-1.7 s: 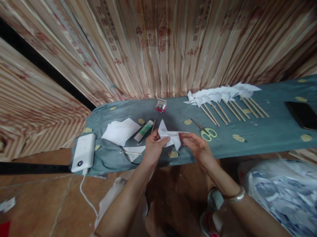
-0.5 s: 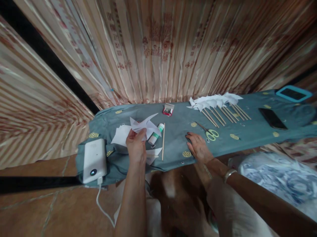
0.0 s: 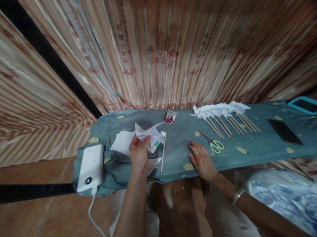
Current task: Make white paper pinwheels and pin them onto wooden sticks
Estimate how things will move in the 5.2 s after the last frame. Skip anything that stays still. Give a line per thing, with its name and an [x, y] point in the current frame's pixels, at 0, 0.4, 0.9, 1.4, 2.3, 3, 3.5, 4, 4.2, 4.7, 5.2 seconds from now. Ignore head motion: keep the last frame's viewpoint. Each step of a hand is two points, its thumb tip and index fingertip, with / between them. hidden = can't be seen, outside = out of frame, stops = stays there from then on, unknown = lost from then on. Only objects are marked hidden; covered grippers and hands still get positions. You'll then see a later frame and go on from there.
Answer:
white paper pinwheel: [150, 136] [159, 133] [160, 133] [158, 133] [161, 134] [177, 136] [182, 139] [187, 140] stops
small red box of thumbtacks: [170, 117] [170, 117] [169, 118] [166, 123] [166, 123] [170, 123] stops
left hand: [152, 136]/[145, 132] [161, 133]/[154, 128] [161, 133]/[154, 130] [160, 133]/[153, 129] [164, 133]/[156, 130] [180, 138]/[172, 132] [186, 139]/[178, 133] [190, 141]/[184, 135] stops
right hand: [190, 155]/[187, 148] [178, 121]/[173, 120] [174, 120]/[172, 120] [170, 126]/[167, 127] [169, 123]/[167, 125] [200, 153]/[198, 156] [204, 153]/[200, 153] [199, 155]/[197, 157] [199, 155]/[198, 157] [205, 156]/[201, 153] [204, 151]/[200, 151]

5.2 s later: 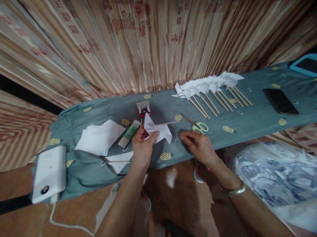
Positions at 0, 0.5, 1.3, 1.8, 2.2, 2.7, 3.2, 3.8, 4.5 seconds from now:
white paper pinwheel: [158, 130] [159, 131] [164, 135] [173, 139] [177, 140] [177, 141] stops
left hand: [159, 131]/[155, 124] [160, 132]/[155, 125] [166, 137]/[160, 129] [176, 142]/[170, 131] [181, 145]/[175, 133] [183, 146]/[176, 134] stops
right hand: [182, 137]/[178, 138] [178, 144]/[179, 145] [185, 145]/[185, 147] [181, 151]/[179, 152] [182, 146]/[182, 147] stops

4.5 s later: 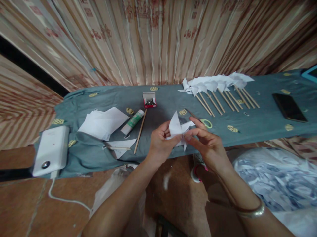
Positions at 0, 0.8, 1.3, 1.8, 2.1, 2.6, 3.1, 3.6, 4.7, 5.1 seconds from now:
white paper pinwheel: [181, 132] [178, 133] [176, 134] [174, 133] [173, 133] [174, 133] [174, 134] [172, 135] stops
left hand: [187, 136]/[181, 125] [186, 135]/[179, 125] [179, 131]/[176, 126] [180, 135]/[173, 126] [179, 134]/[172, 126] [179, 133]/[172, 126] [179, 134]/[173, 127] [176, 135]/[172, 133] stops
right hand: [185, 136]/[185, 137] [183, 135]/[182, 137] [179, 136]/[180, 138] [177, 136]/[177, 138] [176, 136]/[177, 132] [175, 133]/[188, 117] [175, 133]/[182, 118] [172, 134]/[178, 121] [173, 136]/[177, 122] [172, 135]/[177, 123]

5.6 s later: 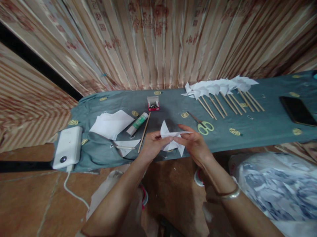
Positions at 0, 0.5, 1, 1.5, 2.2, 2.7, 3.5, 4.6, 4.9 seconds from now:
right hand: [174, 137]/[178, 126] [173, 137]/[176, 126] [173, 137]/[176, 127] [172, 137]/[175, 128] [172, 138]/[175, 128] [172, 139]/[175, 129] [172, 140]/[175, 131] [175, 138]/[179, 142] [174, 138]/[179, 141]

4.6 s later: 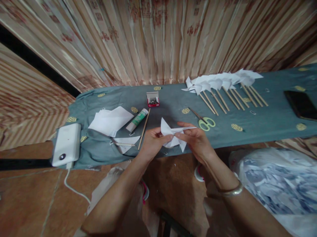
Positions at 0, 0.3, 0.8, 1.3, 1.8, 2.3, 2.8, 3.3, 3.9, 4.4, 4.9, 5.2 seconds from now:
white paper pinwheel: [174, 134] [174, 134] [174, 133] [176, 133] [177, 133] [175, 133] [173, 133] [174, 132] [174, 130] [173, 129] [174, 127] [180, 125]
left hand: [178, 137]/[173, 133] [178, 137]/[173, 133] [178, 135]/[173, 132] [180, 134]/[175, 132] [182, 136]/[176, 133] [179, 134]/[174, 132] [178, 134]/[173, 133] [178, 132]/[175, 132] [177, 130]/[173, 130] [177, 127]/[174, 129] [179, 128]/[174, 126] [176, 124]/[175, 123]
right hand: [176, 134]/[179, 138] [174, 134]/[179, 138] [176, 133]/[178, 128] [177, 132]/[179, 133] [177, 131]/[179, 125] [176, 133]/[178, 127] [174, 134]/[177, 126] [175, 133]/[177, 125] [175, 131]/[177, 123] [174, 128]/[176, 121] [176, 126]/[178, 121] [182, 124]/[184, 119]

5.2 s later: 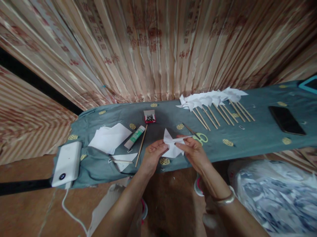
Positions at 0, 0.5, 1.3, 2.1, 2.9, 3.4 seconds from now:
white paper pinwheel: [174, 144] [173, 145] [172, 150] [167, 151] [170, 149] [171, 148]
wooden stick: [141, 145] [141, 145] [141, 145] [141, 145] [143, 142] [144, 139]
left hand: [170, 145]/[170, 142] [175, 149]/[173, 145] [172, 148]/[172, 148] [161, 141]/[163, 139] [143, 144]/[146, 141] [143, 144]/[149, 141]
right hand: [176, 144]/[178, 138] [174, 146]/[177, 139] [172, 154]/[173, 148] [168, 152]/[171, 145] [172, 150]/[176, 142] [172, 148]/[175, 142]

